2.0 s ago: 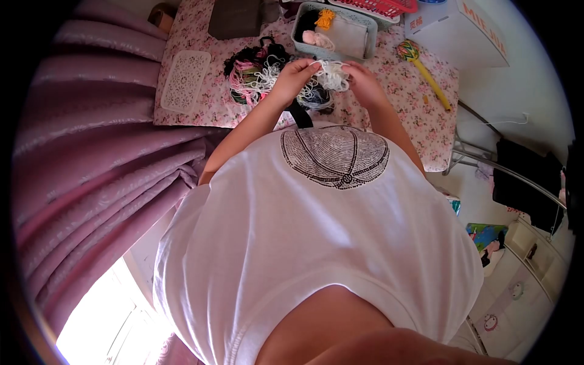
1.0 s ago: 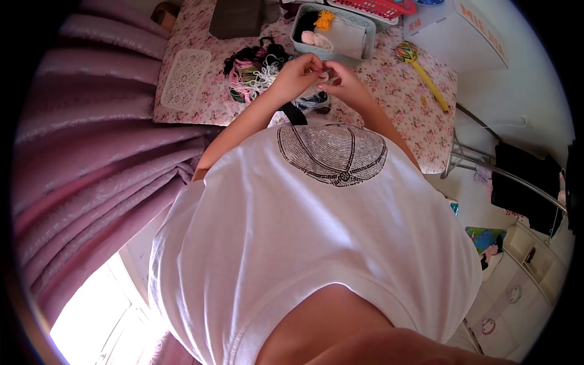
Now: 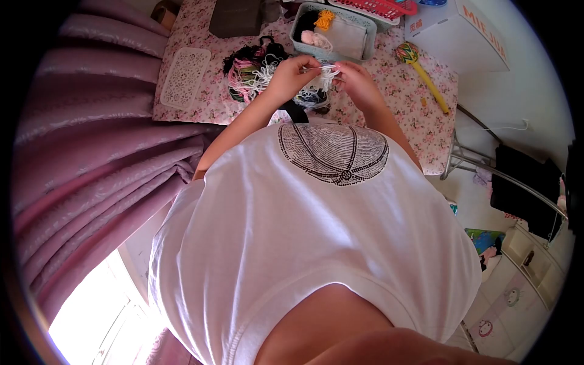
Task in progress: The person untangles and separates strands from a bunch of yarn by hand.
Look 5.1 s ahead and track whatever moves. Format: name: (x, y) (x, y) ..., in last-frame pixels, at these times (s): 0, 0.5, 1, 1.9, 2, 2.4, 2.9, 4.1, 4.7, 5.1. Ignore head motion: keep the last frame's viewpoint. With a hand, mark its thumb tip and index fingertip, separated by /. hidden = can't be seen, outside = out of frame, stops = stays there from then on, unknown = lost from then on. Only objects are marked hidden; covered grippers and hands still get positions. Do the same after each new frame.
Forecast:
right hand: (340, 63)/(333, 66) (327, 79)/(329, 70) (336, 79)/(337, 74) (347, 69)/(343, 67) (351, 67)/(346, 66) (337, 73)/(335, 69) (339, 72)/(341, 63) (341, 69)/(337, 66) (333, 75)/(335, 66) (340, 69)/(338, 67)

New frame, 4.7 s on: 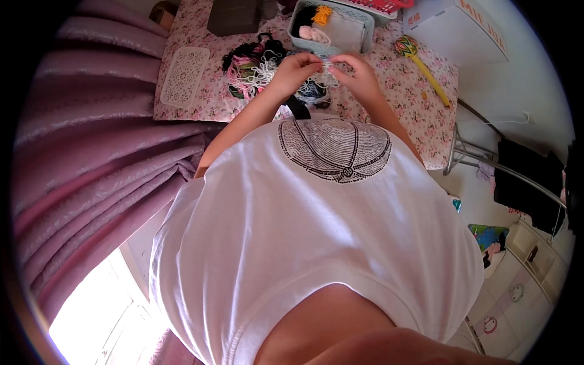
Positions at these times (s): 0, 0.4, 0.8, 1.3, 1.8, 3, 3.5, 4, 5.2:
right hand: (333, 68)/(334, 59) (340, 62)/(337, 61) (370, 55)/(363, 56) (336, 67)/(335, 64) (338, 64)/(335, 65) (325, 79)/(326, 62) (332, 71)/(333, 64) (339, 71)/(338, 65) (340, 62)/(337, 61)

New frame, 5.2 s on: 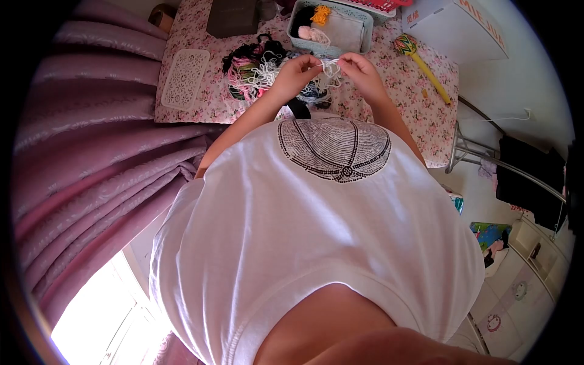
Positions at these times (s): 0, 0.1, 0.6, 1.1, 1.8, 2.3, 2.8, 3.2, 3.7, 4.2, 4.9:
tangled bunch of white yarn: (329, 73) (329, 74) (327, 72) (320, 81) (321, 82) (320, 84) (321, 83) (320, 81) (322, 74) (325, 73) (328, 72)
left hand: (320, 70)/(321, 68) (320, 68)/(320, 67) (321, 65)/(322, 68) (318, 64)/(319, 70) (317, 63)/(318, 73) (318, 62)/(321, 74) (316, 63)/(317, 73) (314, 64)/(317, 73) (311, 65)/(314, 73) (309, 68)/(312, 75) (318, 72)/(313, 68)
right hand: (340, 62)/(337, 61) (337, 64)/(335, 62) (325, 74)/(330, 60) (339, 62)/(342, 56) (327, 70)/(324, 66) (326, 70)/(326, 67) (327, 70)/(326, 69) (327, 73)/(329, 71) (339, 68)/(339, 68) (356, 59)/(358, 71) (339, 64)/(327, 55)

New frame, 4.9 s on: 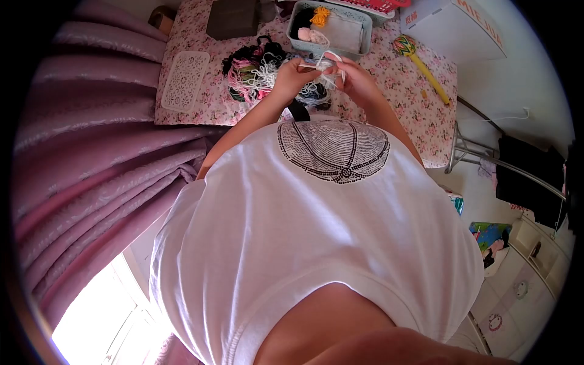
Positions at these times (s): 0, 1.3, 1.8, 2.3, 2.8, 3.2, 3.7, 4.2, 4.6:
tangled bunch of white yarn: (328, 73) (333, 75) (328, 67) (322, 73) (321, 77) (328, 79) (350, 76) (337, 70) (332, 72)
left hand: (318, 73)/(314, 69) (323, 75)/(323, 68) (315, 66)/(317, 68) (320, 70)/(318, 70) (319, 69)/(314, 74) (324, 72)/(317, 76) (314, 67)/(309, 72) (319, 63)/(316, 68) (327, 62)/(326, 70)
right hand: (339, 65)/(327, 56) (344, 56)/(331, 50) (340, 63)/(335, 42) (327, 73)/(324, 55) (327, 73)/(328, 64) (338, 78)/(341, 73) (371, 59)/(369, 62) (332, 77)/(336, 67) (329, 70)/(328, 63)

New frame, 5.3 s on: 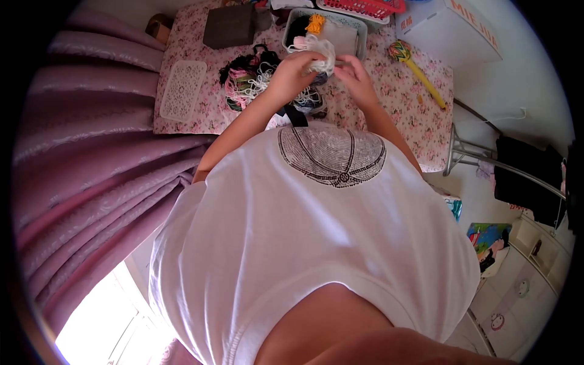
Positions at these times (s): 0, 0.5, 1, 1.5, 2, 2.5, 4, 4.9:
tangled bunch of white yarn: (319, 55) (320, 70) (316, 69) (301, 65) (315, 74) (304, 72) (311, 72) (333, 85)
left hand: (317, 72)/(321, 58) (304, 73)/(302, 66) (305, 64)/(308, 57) (284, 59)/(290, 51) (305, 64)/(310, 58) (293, 66)/(297, 62) (297, 62)/(296, 63) (323, 69)/(322, 69)
right hand: (338, 72)/(336, 64) (363, 69)/(362, 64) (349, 80)/(347, 72) (365, 69)/(358, 62) (335, 71)/(331, 65) (386, 65)/(379, 65) (388, 64)/(388, 64) (340, 69)/(337, 65)

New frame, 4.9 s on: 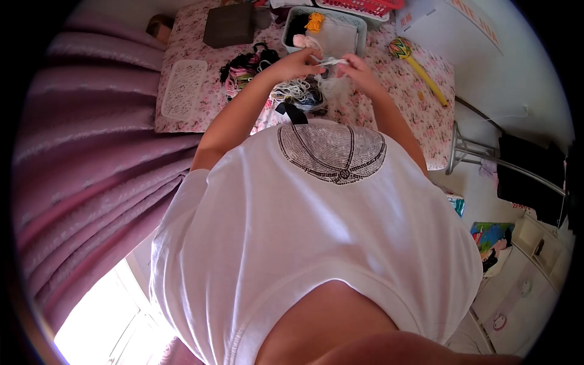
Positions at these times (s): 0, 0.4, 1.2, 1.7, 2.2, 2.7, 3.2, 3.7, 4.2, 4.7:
tangled bunch of white yarn: (332, 82) (372, 87) (360, 75) (329, 73) (321, 72) (318, 75) (320, 78) (321, 84) (321, 81) (326, 72)
left hand: (322, 65)/(320, 66) (281, 49)/(282, 58) (244, 59)/(247, 66) (288, 72)/(287, 66) (305, 61)/(307, 61) (316, 71)/(317, 66) (321, 74)/(318, 73) (322, 75)/(320, 71) (322, 72)/(322, 73) (318, 70)/(313, 66)
right hand: (339, 66)/(336, 62) (371, 70)/(369, 72) (383, 73)/(381, 70) (345, 64)/(341, 62) (343, 70)/(340, 67) (324, 68)/(324, 64) (335, 66)/(330, 63) (328, 73)/(329, 68) (332, 69)/(338, 67) (338, 68)/(344, 66)

